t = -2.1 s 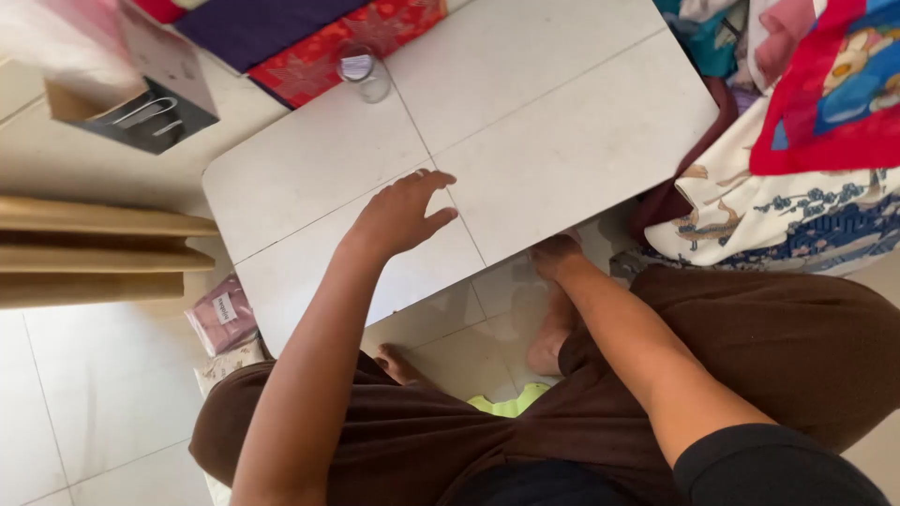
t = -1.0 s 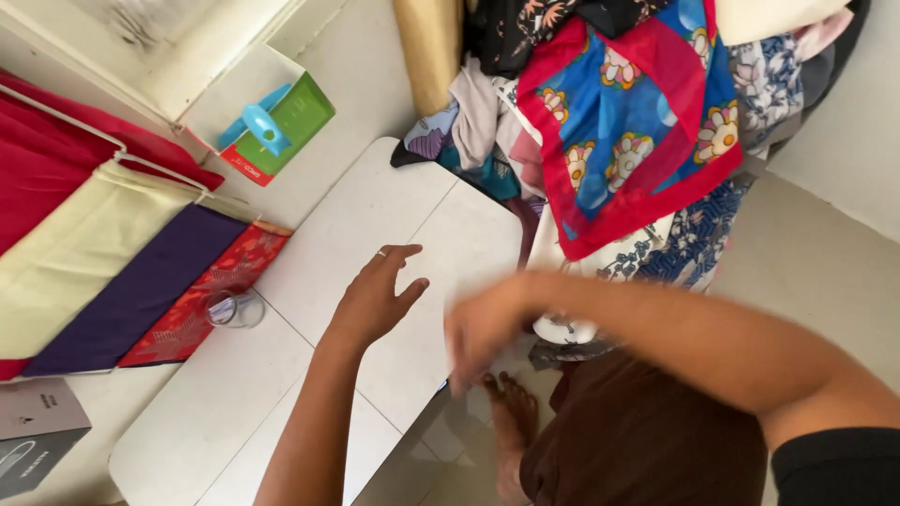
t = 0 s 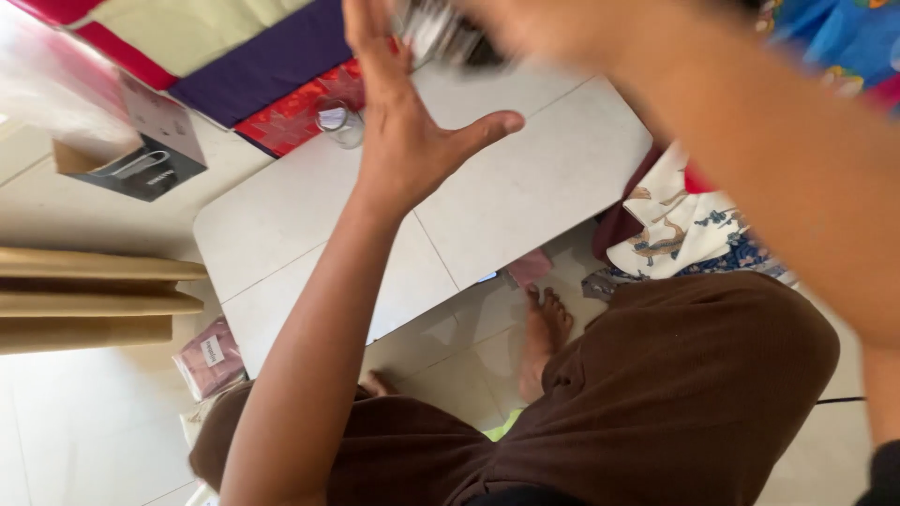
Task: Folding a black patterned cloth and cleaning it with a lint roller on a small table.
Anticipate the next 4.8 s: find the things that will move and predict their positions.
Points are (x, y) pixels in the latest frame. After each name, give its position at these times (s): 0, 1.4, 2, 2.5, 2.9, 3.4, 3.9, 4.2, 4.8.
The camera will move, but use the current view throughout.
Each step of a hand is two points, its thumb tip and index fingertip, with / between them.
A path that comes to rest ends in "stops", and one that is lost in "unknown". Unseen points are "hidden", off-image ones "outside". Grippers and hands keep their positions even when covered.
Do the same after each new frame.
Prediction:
black floral patterned cloth: (457, 34) (409, 172) (326, 144) (329, 164) (275, 185) (250, 203) (287, 199) (336, 183) (336, 217)
left hand: (520, 117)/outside (293, 179)/(298, 162) (184, 197)/(203, 191) (255, 168)/(249, 177) (90, 197)/(122, 190) (7, 219)/(39, 220) (81, 206)/(104, 203) (165, 176)/(194, 172) (216, 177)/(243, 210)
right hand: (387, 40)/(382, 48) (328, 172)/(324, 155) (364, 70)/(348, 73) (381, 133)/(357, 126) (376, 65)/(347, 62) (416, 112)/(386, 97) (408, 105)/(401, 90) (408, 35)/(406, 48) (362, 183)/(357, 173)

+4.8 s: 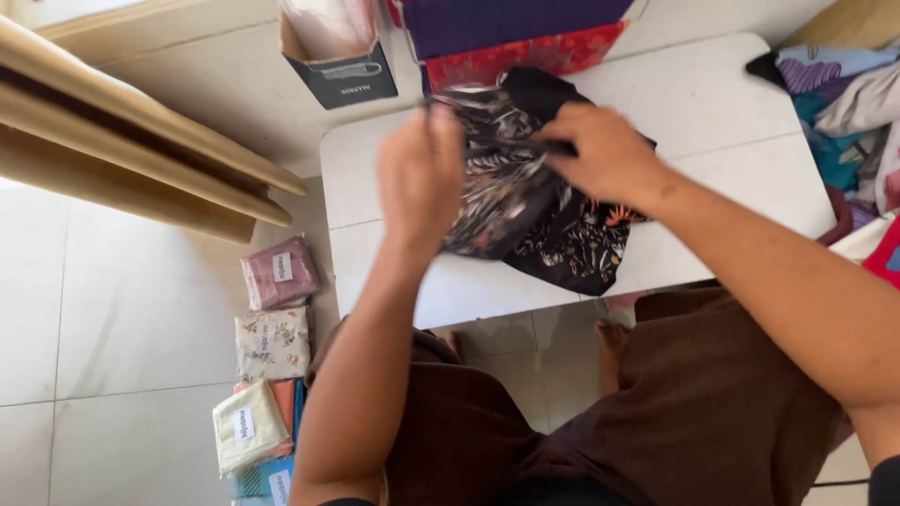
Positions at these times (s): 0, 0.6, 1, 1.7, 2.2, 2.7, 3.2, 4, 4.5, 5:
black floral patterned cloth: (534, 190) (527, 178) (552, 206) (556, 195) (546, 193) (558, 200) (552, 203) (575, 161) (581, 109) (589, 161)
left hand: (446, 108)/(442, 149) (239, 123)/(257, 158) (539, 175)/(533, 103) (521, 170)/(516, 151) (491, 136)/(521, 85) (538, 154)/(542, 155) (536, 157)/(539, 160) (510, 172)/(478, 165) (265, 75)/(190, 72) (268, 112)/(262, 128)
right hand: (546, 160)/(541, 147) (601, 142)/(575, 109) (559, 170)/(527, 128) (565, 158)/(565, 154) (589, 148)/(571, 110) (588, 113)/(589, 70) (567, 139)/(557, 107) (741, 1)/outside outside (758, 29)/outside

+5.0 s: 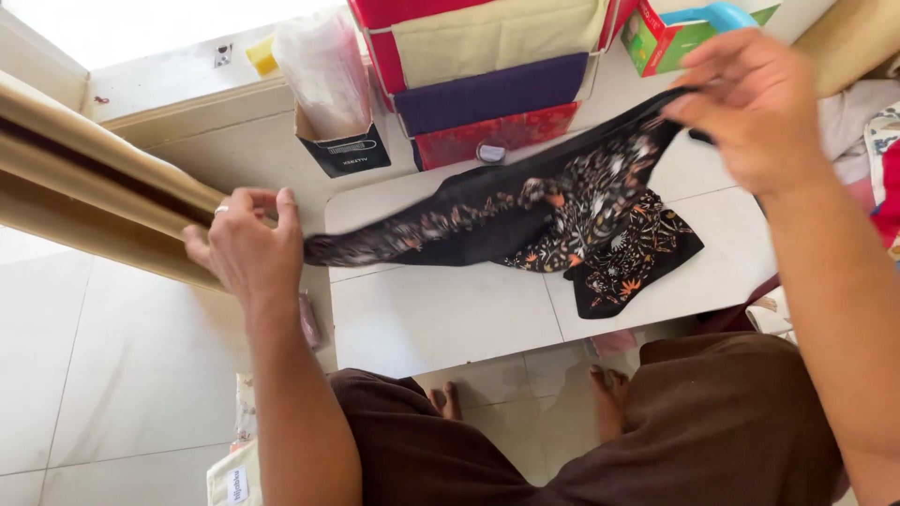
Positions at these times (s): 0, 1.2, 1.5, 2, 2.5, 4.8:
black floral patterned cloth: (548, 218) (476, 225) (459, 218) (366, 198) (369, 232) (372, 286)
left hand: (283, 192)/(278, 205) (366, 162)/(383, 169) (274, 162)/(288, 152) outside/(8, 174) (5, 86)/(66, 129) unknown
right hand: (666, 112)/(689, 64) (524, 240)/(531, 215) (523, 240)/(515, 228) (615, 196)/(634, 176) (510, 267)/(521, 253) (539, 196)/(533, 185)

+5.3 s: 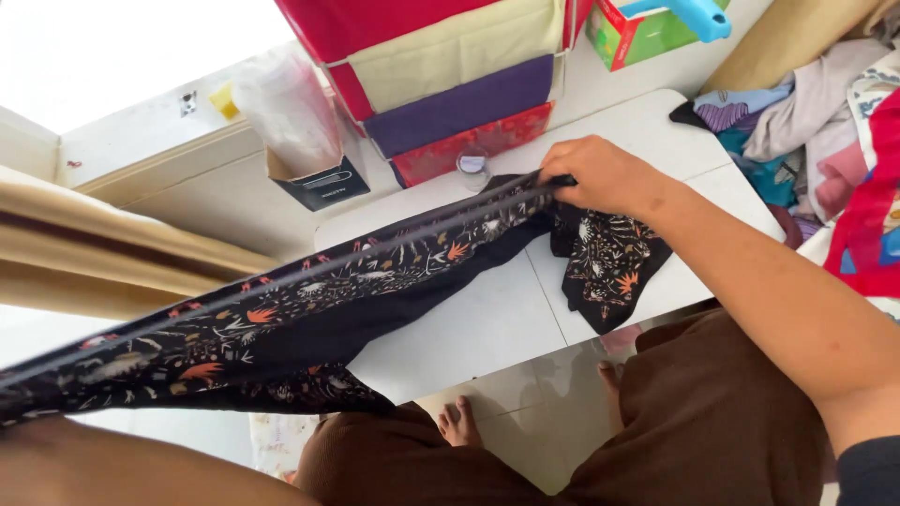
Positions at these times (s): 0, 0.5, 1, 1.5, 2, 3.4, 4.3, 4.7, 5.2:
black floral patterned cloth: (366, 288) (385, 274) (442, 290) (500, 263) (470, 233) (446, 237) (446, 231) (457, 231) (491, 273)
left hand: (50, 393)/(56, 379) (40, 317)/(43, 299) (278, 234)/(301, 206) (497, 249)/(488, 231) (367, 198)/(366, 202) (296, 210)/(295, 216) (300, 215)/(301, 217) (329, 211)/(317, 202) (285, 262)/(301, 257)
right hand: (561, 189)/(544, 180) (604, 110)/(599, 97) (513, 218)/(501, 214) (528, 225)/(510, 215) (580, 170)/(561, 155) (579, 140)/(576, 145) (620, 96)/(621, 108) (658, 75)/(661, 82) (684, 155)/(679, 158)

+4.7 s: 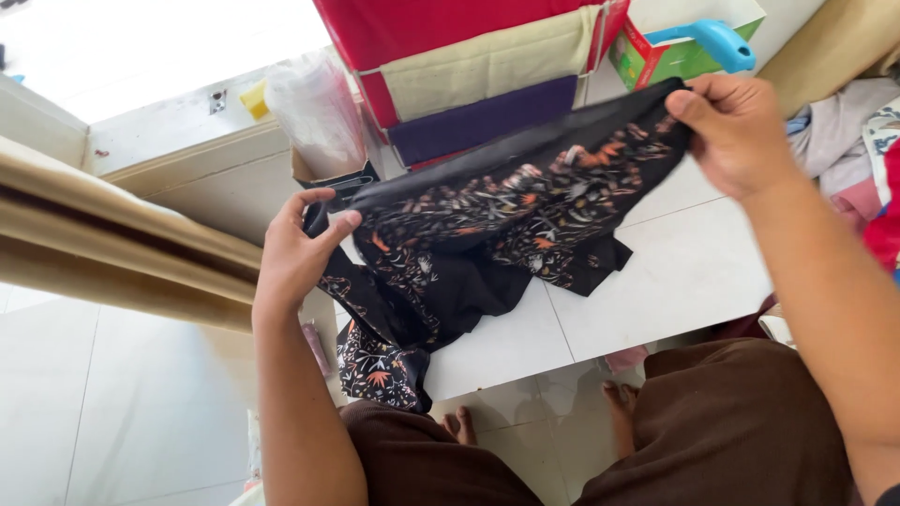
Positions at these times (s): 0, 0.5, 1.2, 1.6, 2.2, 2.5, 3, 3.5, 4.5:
black floral patterned cloth: (471, 239) (503, 282) (511, 262) (488, 280) (494, 272) (497, 273) (492, 275) (480, 267) (530, 318)
left hand: (349, 213)/(337, 204) (305, 260)/(319, 256) (343, 200)/(343, 201) (467, 225)/(470, 231) (501, 250)/(491, 248) (506, 247)/(493, 255) (523, 257)/(508, 261) (553, 289)/(534, 263) (575, 287)/(562, 289)
right hand: (674, 99)/(676, 106) (695, 177)/(690, 180) (676, 94)/(687, 97) (521, 234)/(522, 235) (517, 235)/(519, 244) (513, 236)/(519, 248) (507, 236)/(514, 253) (524, 258)/(530, 254) (678, 385)/(683, 372)

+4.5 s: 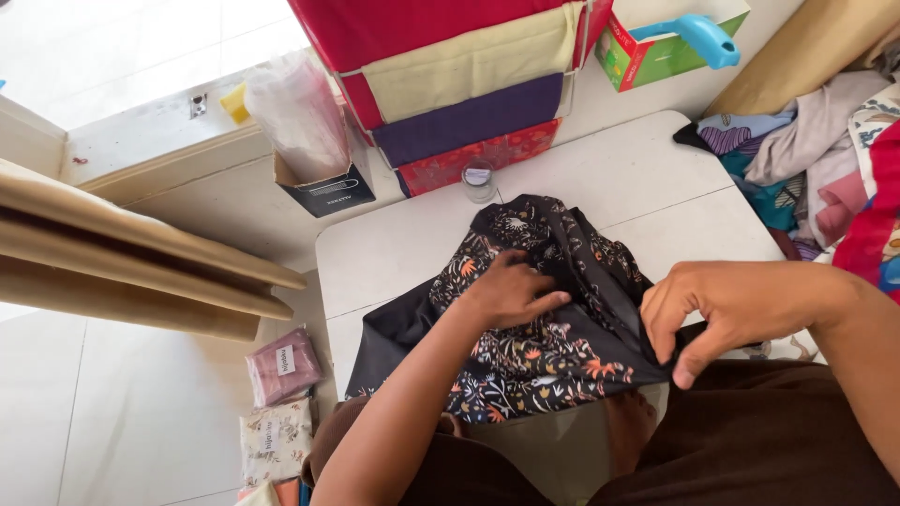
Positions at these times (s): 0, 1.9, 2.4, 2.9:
black floral patterned cloth: (520, 323) (568, 242) (563, 221) (574, 221)
left hand: (565, 291)/(553, 291) (404, 345)/(407, 326) (374, 264)/(387, 264) (364, 296)/(367, 292)

